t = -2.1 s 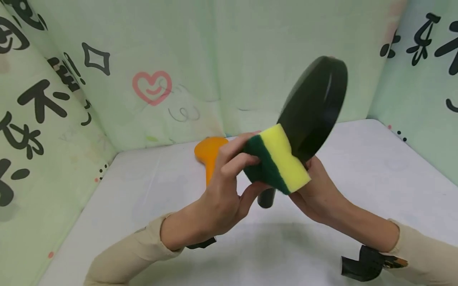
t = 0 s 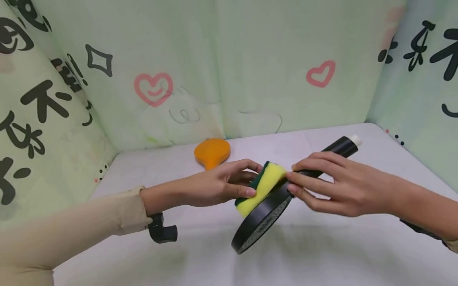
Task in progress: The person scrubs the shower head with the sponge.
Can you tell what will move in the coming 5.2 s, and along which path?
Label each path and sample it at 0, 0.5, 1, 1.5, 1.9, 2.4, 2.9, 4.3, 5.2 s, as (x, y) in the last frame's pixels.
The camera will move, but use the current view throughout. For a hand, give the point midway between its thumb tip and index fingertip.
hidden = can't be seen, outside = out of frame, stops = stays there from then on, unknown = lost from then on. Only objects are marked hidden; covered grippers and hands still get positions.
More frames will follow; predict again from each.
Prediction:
black shower head: (285, 193) (288, 198) (288, 189) (285, 183) (283, 173) (287, 160) (303, 134) (282, 112) hidden
yellow and green sponge: (260, 189) (262, 196) (266, 183) (264, 176) (262, 166) (253, 164) (246, 154) (250, 127) (294, 156)
left hand: (265, 184) (266, 188) (269, 179) (266, 173) (264, 166) (258, 161) (247, 153) (249, 118) (289, 167)
right hand: (306, 185) (307, 186) (308, 178) (305, 166) (302, 161) (304, 150) (322, 126) (286, 138) unknown

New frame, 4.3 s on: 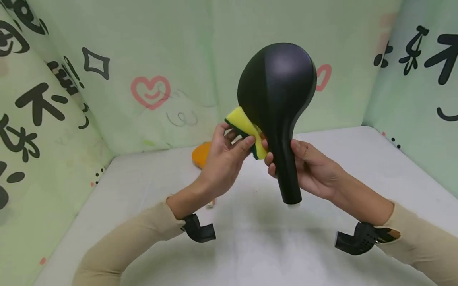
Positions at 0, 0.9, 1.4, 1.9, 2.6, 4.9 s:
black shower head: (279, 115) hidden hidden (344, 64) (329, 83) (284, 136)
yellow and green sponge: (247, 130) (291, 159) (297, 167) (281, 156) (262, 142) (241, 81)
left hand: (246, 122) (287, 170) (293, 184) unknown

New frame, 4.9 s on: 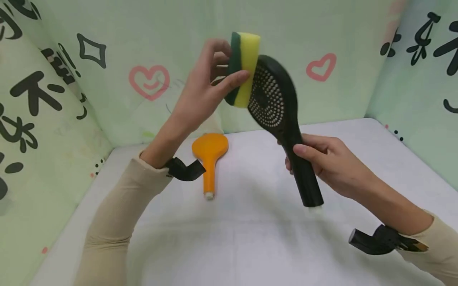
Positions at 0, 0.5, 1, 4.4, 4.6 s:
black shower head: (286, 127) (305, 111) (299, 109) (289, 135) (295, 117)
yellow and green sponge: (243, 69) (252, 93) (260, 115) (233, 110) (269, 149)
right hand: (290, 148) (310, 130) (303, 130) (295, 149) (299, 134)

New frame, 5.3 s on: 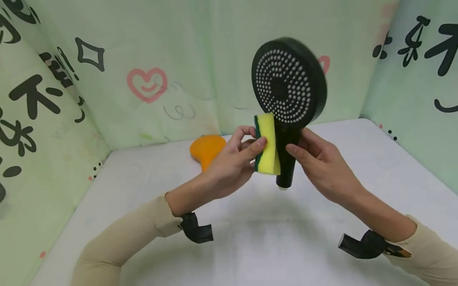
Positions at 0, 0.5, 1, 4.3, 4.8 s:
black shower head: (289, 107) (307, 98) (301, 110) (287, 150) (295, 118)
yellow and green sponge: (267, 144) (283, 163) (285, 174) (250, 156) hidden
left hand: (264, 138) (283, 165) (286, 178) (252, 166) unknown
right hand: (289, 135) (296, 131) (296, 134) (309, 156) (303, 145)

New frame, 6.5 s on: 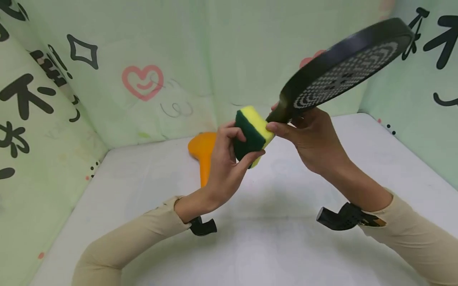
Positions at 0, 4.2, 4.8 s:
black shower head: (315, 86) (298, 69) (310, 68)
yellow and green sponge: (252, 136) (268, 106) (282, 125)
left hand: (259, 147) (272, 116) (286, 135)
right hand: (276, 120) (290, 94) (293, 93)

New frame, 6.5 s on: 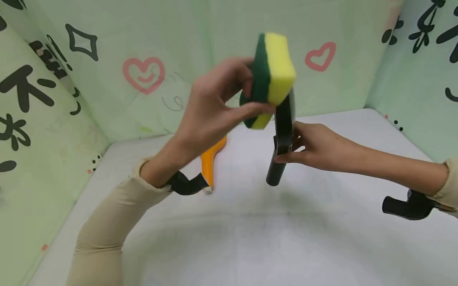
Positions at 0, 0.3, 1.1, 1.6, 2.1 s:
black shower head: (285, 119) (291, 98) (285, 140) (270, 139) (256, 146)
yellow and green sponge: (268, 79) (254, 144) (205, 151) (202, 151) (197, 150)
left hand: (264, 102) (252, 161) (211, 157) (208, 157) (203, 156)
right hand: (283, 151) (295, 128) (295, 145) (279, 145) (263, 155)

